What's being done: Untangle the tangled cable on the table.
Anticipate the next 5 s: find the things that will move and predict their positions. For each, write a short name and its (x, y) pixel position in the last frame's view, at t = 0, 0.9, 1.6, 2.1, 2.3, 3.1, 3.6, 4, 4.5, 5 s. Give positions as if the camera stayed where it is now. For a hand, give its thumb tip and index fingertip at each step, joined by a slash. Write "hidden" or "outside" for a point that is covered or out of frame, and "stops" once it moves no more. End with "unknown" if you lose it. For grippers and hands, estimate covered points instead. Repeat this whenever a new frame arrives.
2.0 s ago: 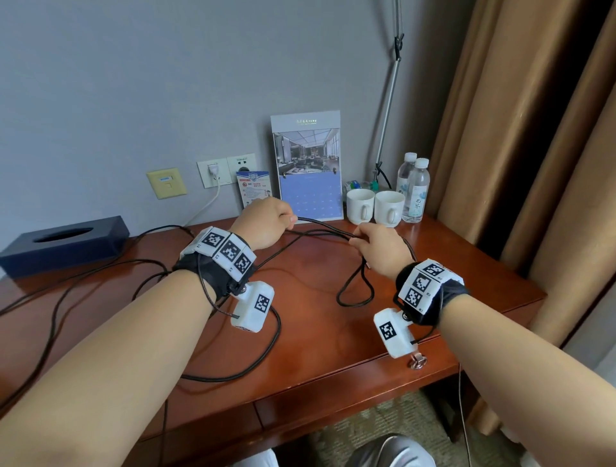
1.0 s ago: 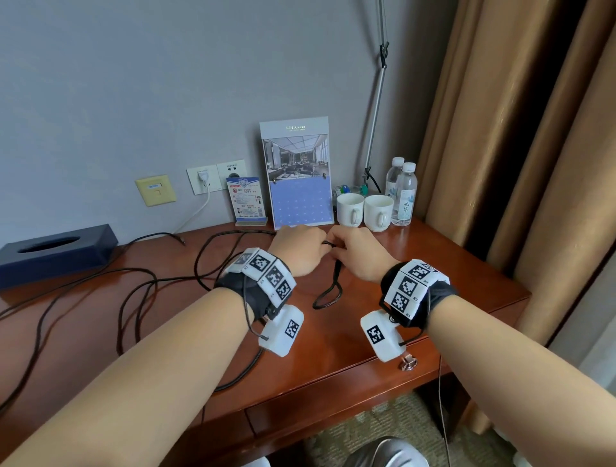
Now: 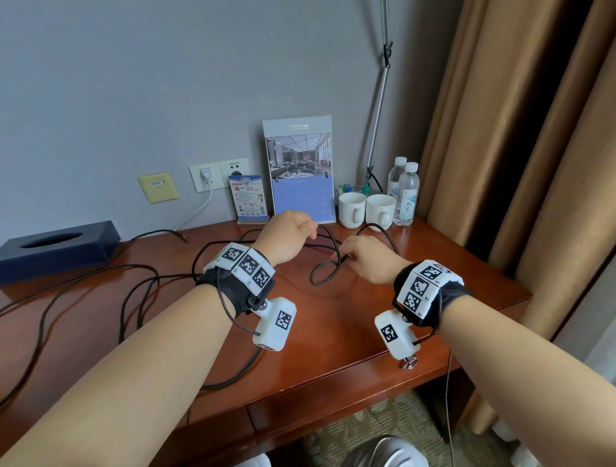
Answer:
long black cable: (217, 242) (220, 247) (229, 239) (222, 240) (221, 243) (226, 236) (312, 238) (308, 248) (304, 268) (210, 250)
left hand: (311, 221)/(313, 238) (323, 234)/(322, 251) (325, 225)/(330, 241) (322, 225)/(321, 242) (311, 219)/(313, 236) (322, 220)/(323, 235) (294, 216)/(294, 231) (286, 226)/(284, 243) (292, 228)/(289, 247) (294, 227)/(288, 241)
right hand: (346, 265)/(332, 263) (337, 247)/(317, 220) (383, 227)/(371, 215) (339, 230)/(320, 230) (341, 230)/(325, 217) (325, 240)/(331, 246) (375, 227)/(376, 217) (415, 225)/(416, 220) (352, 264)/(347, 237) (294, 278)/(300, 257)

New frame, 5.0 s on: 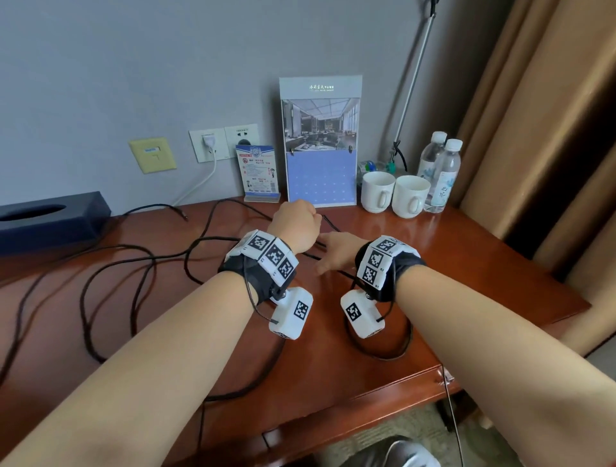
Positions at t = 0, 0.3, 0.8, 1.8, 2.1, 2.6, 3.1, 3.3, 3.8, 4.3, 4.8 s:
long black cable: (217, 239) (211, 238) (304, 244) (325, 274) (322, 276) (321, 287) (279, 276) (271, 274) (288, 245) (299, 265) (329, 238)
left hand: (316, 214)/(310, 232) (310, 215)/(304, 232) (290, 207)/(286, 222) (255, 205)/(252, 218) (260, 213)/(257, 227) (277, 221)/(272, 238) (268, 227)/(263, 249) (268, 225)/(264, 244) (265, 216)/(262, 234) (255, 215)/(254, 230) (347, 217)/(326, 247)
right hand: (314, 274)/(319, 247) (311, 267)/(324, 255) (335, 253)/(354, 257) (450, 188)/(452, 204) (448, 220)/(447, 221) (354, 239)/(345, 196) (329, 299)/(281, 257) (325, 302)/(271, 253) (317, 243)/(312, 247) (370, 228)/(366, 222) (347, 235)/(335, 231)

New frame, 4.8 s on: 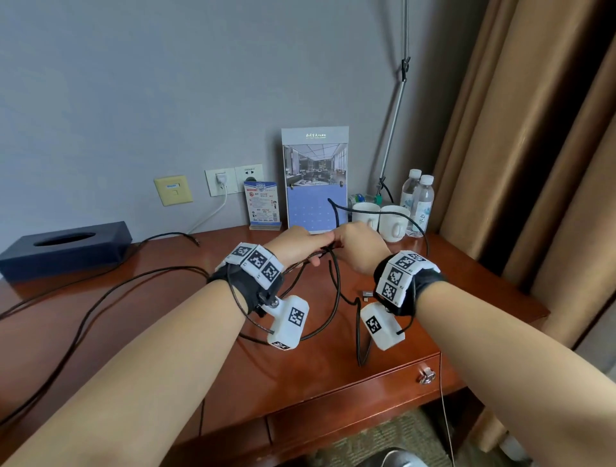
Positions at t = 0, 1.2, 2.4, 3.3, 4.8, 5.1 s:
long black cable: (322, 252) (299, 291) (292, 277) (283, 294) stops
left hand: (335, 234)/(320, 259) (245, 265)/(238, 265) (272, 317)/(267, 309) (283, 254)/(290, 263) (233, 255)/(239, 258) (274, 254)/(280, 255)
right hand: (337, 250)/(328, 247) (368, 226)/(373, 229) (300, 303)/(309, 310) (294, 264)/(288, 259) (326, 258)/(325, 270) (313, 263)/(312, 274)

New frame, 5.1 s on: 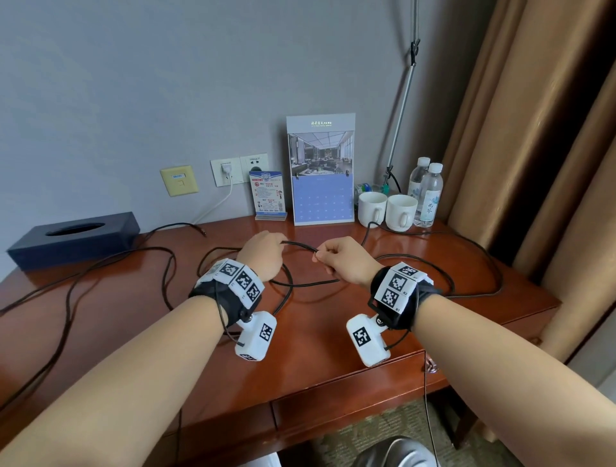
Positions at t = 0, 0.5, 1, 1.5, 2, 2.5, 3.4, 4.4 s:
long black cable: (290, 285) (293, 285) (293, 286) (293, 285) (313, 285) (295, 286) (332, 259) (285, 262)
left hand: (279, 243)/(285, 244) (306, 247)/(309, 256) (253, 231)/(263, 233) (298, 246)/(307, 250) (311, 248)/(316, 257) (260, 249)/(271, 249) (314, 256)/(311, 273) (369, 260)/(372, 274)
right hand: (318, 252)/(316, 264) (315, 255)/(315, 269) (332, 244)/(334, 261) (331, 254)/(336, 271) (347, 260)/(347, 273) (366, 265)/(369, 277) (379, 266)/(385, 277) (387, 260)/(382, 268)

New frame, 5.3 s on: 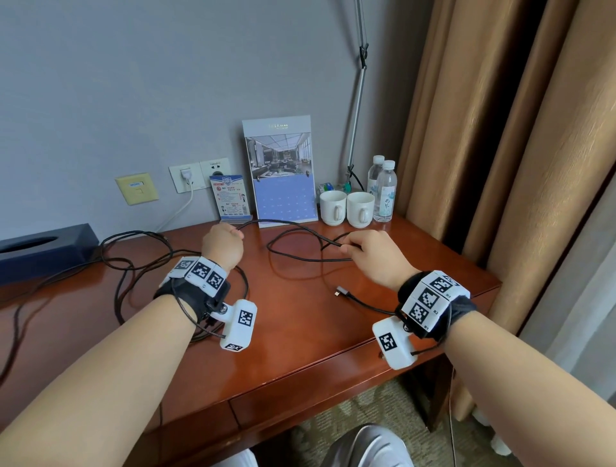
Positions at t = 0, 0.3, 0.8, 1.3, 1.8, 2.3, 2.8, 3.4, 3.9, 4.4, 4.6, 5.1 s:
long black cable: (269, 246) (286, 253) (211, 255) (223, 222) (216, 256) (220, 265) (257, 211) (211, 228) (229, 212) (216, 225) (233, 226) (256, 223)
left hand: (233, 233)/(244, 239) (275, 233)/(275, 223) (306, 245)/(311, 249) (262, 233)/(271, 233) (297, 235)/(301, 240) (292, 222)/(298, 225) (234, 210)/(243, 203) (313, 230)/(319, 236) (268, 221)/(274, 223) (321, 231)/(322, 233) (332, 239)/(331, 245) (300, 243)/(303, 245)
right hand: (343, 247)/(345, 257) (333, 247)/(333, 256) (316, 258)/(318, 263) (322, 256)/(324, 263) (326, 248)/(327, 258) (329, 239)/(331, 251) (337, 241)/(337, 255) (325, 241)/(328, 254) (332, 242)/(336, 256) (333, 246)/(337, 260) (336, 248)/(341, 261) (348, 261)/(352, 271)

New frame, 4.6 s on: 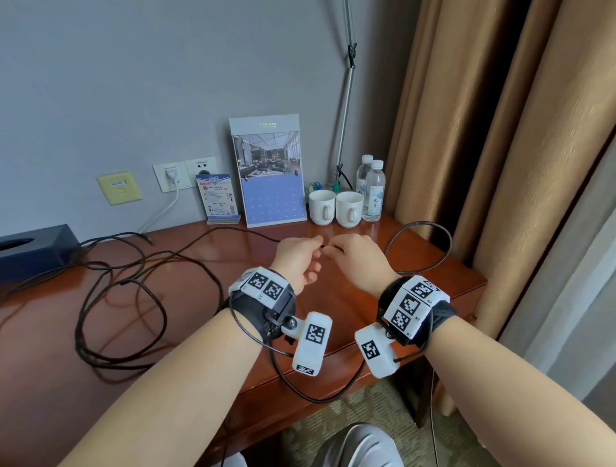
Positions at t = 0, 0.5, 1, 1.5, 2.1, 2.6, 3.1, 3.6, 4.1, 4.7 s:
long black cable: (219, 227) (243, 223) (245, 248) (254, 248) (217, 234) (225, 231) (215, 233) (223, 255) (224, 258) (218, 261)
left hand: (321, 240)/(320, 245) (289, 243)/(292, 246) (307, 239)/(311, 247) (293, 235)/(303, 242) (246, 234)/(258, 227) (319, 240)/(326, 249) (277, 243)/(287, 249) (314, 281)/(317, 290) (303, 314)/(309, 312) (294, 309)/(298, 306)
right hand: (325, 249)/(330, 262) (338, 262)/(342, 272) (341, 265)/(343, 274) (347, 256)/(357, 268) (352, 253)/(366, 266) (336, 257)/(358, 271) (363, 259)/(364, 272) (380, 278)/(372, 281) (379, 292)/(369, 297) (343, 289)/(340, 286)

